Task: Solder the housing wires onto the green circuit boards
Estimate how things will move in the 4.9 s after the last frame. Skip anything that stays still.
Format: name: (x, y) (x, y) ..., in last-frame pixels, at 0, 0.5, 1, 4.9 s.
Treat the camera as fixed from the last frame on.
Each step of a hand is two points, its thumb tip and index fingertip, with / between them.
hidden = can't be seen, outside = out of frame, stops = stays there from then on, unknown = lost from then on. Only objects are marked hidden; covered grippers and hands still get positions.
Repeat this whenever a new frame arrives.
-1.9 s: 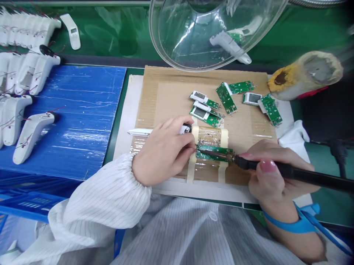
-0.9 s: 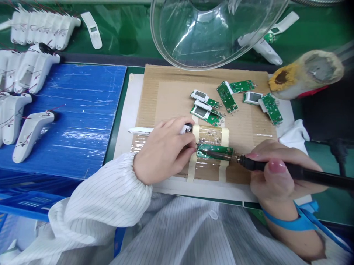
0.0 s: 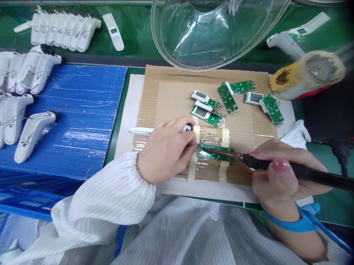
left hand: (194, 145)/(193, 149) (195, 146)/(196, 150) (193, 146)/(194, 151) (145, 121)/(147, 103)
right hand: (272, 157)/(256, 155) (271, 155)/(256, 154) (257, 155)/(245, 154) unknown

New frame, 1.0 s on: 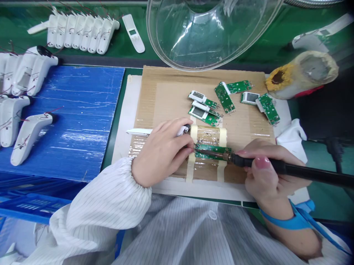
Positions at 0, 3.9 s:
left hand: (191, 146)/(192, 151) (142, 122)/(144, 104)

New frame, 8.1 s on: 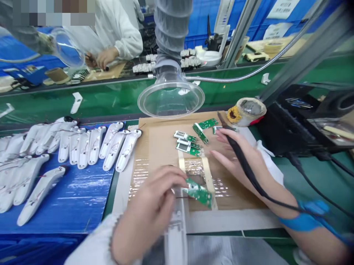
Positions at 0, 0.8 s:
white plastic housing with wires: (176, 228) (120, 96)
green circuit board: (199, 193) (111, 101)
white plastic housing with wires: (128, 149) (156, 191)
green circuit board: (200, 133) (227, 150)
left hand: (165, 188)/(185, 187) (166, 176)/(163, 171)

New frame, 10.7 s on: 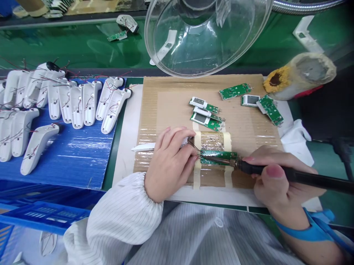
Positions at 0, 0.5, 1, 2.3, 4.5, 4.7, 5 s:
black soldering iron: (277, 172) hidden hidden hidden (322, 181) (302, 179) (278, 176)
white plastic housing with wires: (158, 146) (157, 146) (204, 186) (213, 199) (207, 200) (210, 198) (114, 101)
green circuit board: (219, 158) (219, 158) hidden (224, 158) (224, 158) (230, 158) (138, 80)
green circuit board: (271, 110) (271, 110) (271, 110) (271, 110) (271, 110) (271, 110) (253, 126)
left hand: (194, 156)/(195, 158) (193, 155)/(195, 155) (205, 218)/(207, 184) (214, 166)/(215, 169) (208, 169)/(211, 165) (192, 168)/(215, 163) (105, 59)/(122, 60)

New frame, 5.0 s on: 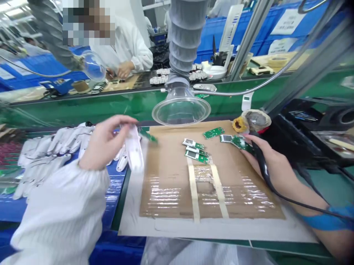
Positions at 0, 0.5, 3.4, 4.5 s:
black soldering iron: (252, 199) (230, 199) hidden (226, 197)
white plastic housing with wires: (133, 149) (130, 112) stops
green circuit board: (148, 136) (129, 106) stops
white plastic housing with wires: (123, 161) (154, 164) (174, 214) (178, 195)
green circuit board: (230, 159) (207, 186) hidden (206, 186)
left hand: (133, 129)/(140, 127) (157, 168)/(157, 169) (192, 177)/(192, 181) (186, 193)/(191, 188)

